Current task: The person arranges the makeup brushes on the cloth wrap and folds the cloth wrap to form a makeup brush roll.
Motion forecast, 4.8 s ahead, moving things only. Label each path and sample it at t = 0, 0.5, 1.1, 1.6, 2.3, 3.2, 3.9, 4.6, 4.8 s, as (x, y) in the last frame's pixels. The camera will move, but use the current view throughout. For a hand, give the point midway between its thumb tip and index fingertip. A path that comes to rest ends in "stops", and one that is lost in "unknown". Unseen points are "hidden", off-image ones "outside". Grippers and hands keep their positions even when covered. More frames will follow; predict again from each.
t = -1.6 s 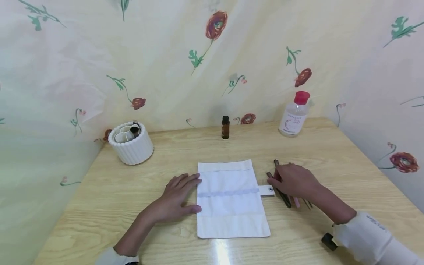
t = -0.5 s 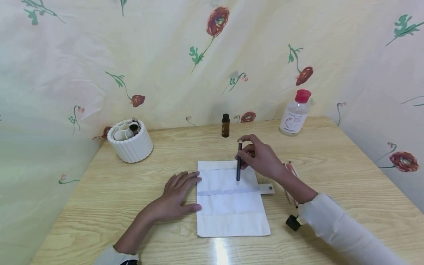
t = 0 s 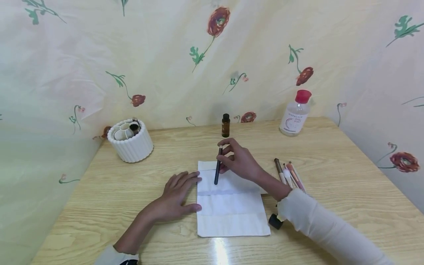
black makeup brush: (218, 165) (207, 181) (206, 197) (206, 204) stops
silver brush with dark angled head: (282, 177) (282, 177) (282, 177) (282, 177) (282, 177) (260, 151) (226, 165) (220, 192) (219, 194)
right hand: (225, 152) (214, 166) (213, 178) (213, 187) (281, 157) (265, 132) (235, 146) (224, 175) (223, 177)

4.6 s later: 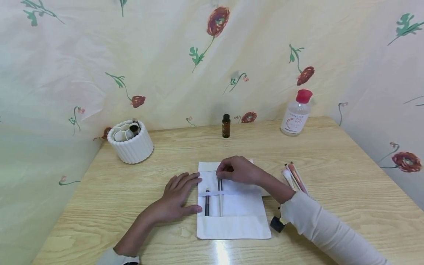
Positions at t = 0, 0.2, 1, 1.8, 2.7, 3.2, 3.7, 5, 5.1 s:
pink makeup brush: (291, 183) (291, 183) (291, 183) (287, 187) (239, 166) (229, 186) (232, 201) stops
thin white makeup brush: (293, 179) (293, 179) (293, 179) (293, 179) (293, 179) (293, 179) (293, 179) (299, 187) (298, 187)
right hand: (225, 176) (224, 178) (280, 163) (285, 178) (247, 155) (236, 172) (236, 188) (299, 177) (299, 178)

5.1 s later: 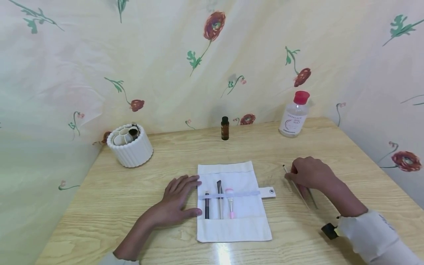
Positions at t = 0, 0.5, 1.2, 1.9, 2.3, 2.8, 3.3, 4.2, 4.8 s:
thin white makeup brush: (297, 188) (287, 181) (248, 162) (238, 194) (241, 198) stops
rose-gold makeup brush: (303, 191) (303, 191) (303, 191) (303, 191) (303, 191) (303, 191) (293, 178) (246, 178) (249, 202)
right hand: (298, 179) (291, 170) (255, 151) (242, 174) (248, 174) (298, 162) (290, 165) (252, 166) (253, 188)

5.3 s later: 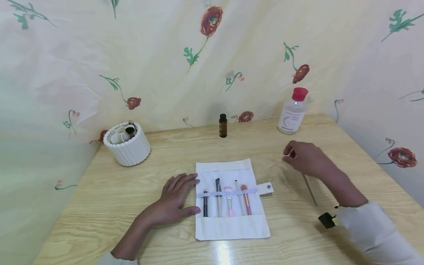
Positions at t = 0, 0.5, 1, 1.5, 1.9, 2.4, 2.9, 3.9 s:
white cloth brush wrap: (230, 199) (230, 199) (230, 199) (230, 199) (230, 199) (230, 199) (230, 195) (225, 173)
long white makeup brush: (309, 186) (307, 181) (277, 161) (255, 166) (254, 192) (227, 156) stops
right hand: (290, 159) (304, 164) (281, 141) (263, 147) (256, 169) (251, 182) (231, 234) (266, 191)

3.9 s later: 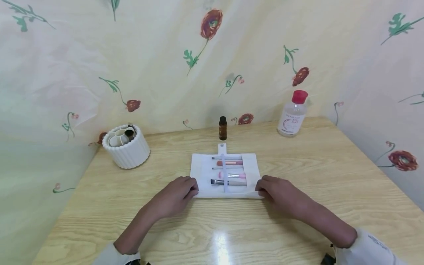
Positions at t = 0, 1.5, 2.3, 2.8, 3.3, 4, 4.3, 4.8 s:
left hand: (203, 195) (206, 186) (205, 184) (205, 177) (206, 172) (206, 179) stops
right hand: (266, 194) (265, 187) (263, 186) (262, 178) (263, 180) (264, 176) (264, 172) (258, 176)

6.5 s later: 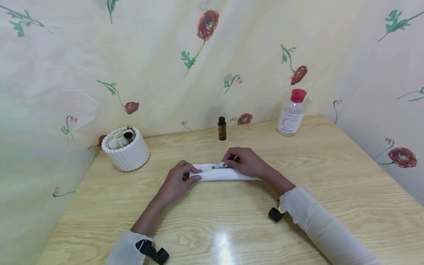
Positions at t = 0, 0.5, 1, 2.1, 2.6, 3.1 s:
right hand: (231, 161) (231, 170) (231, 176) (257, 167) (251, 184) unknown

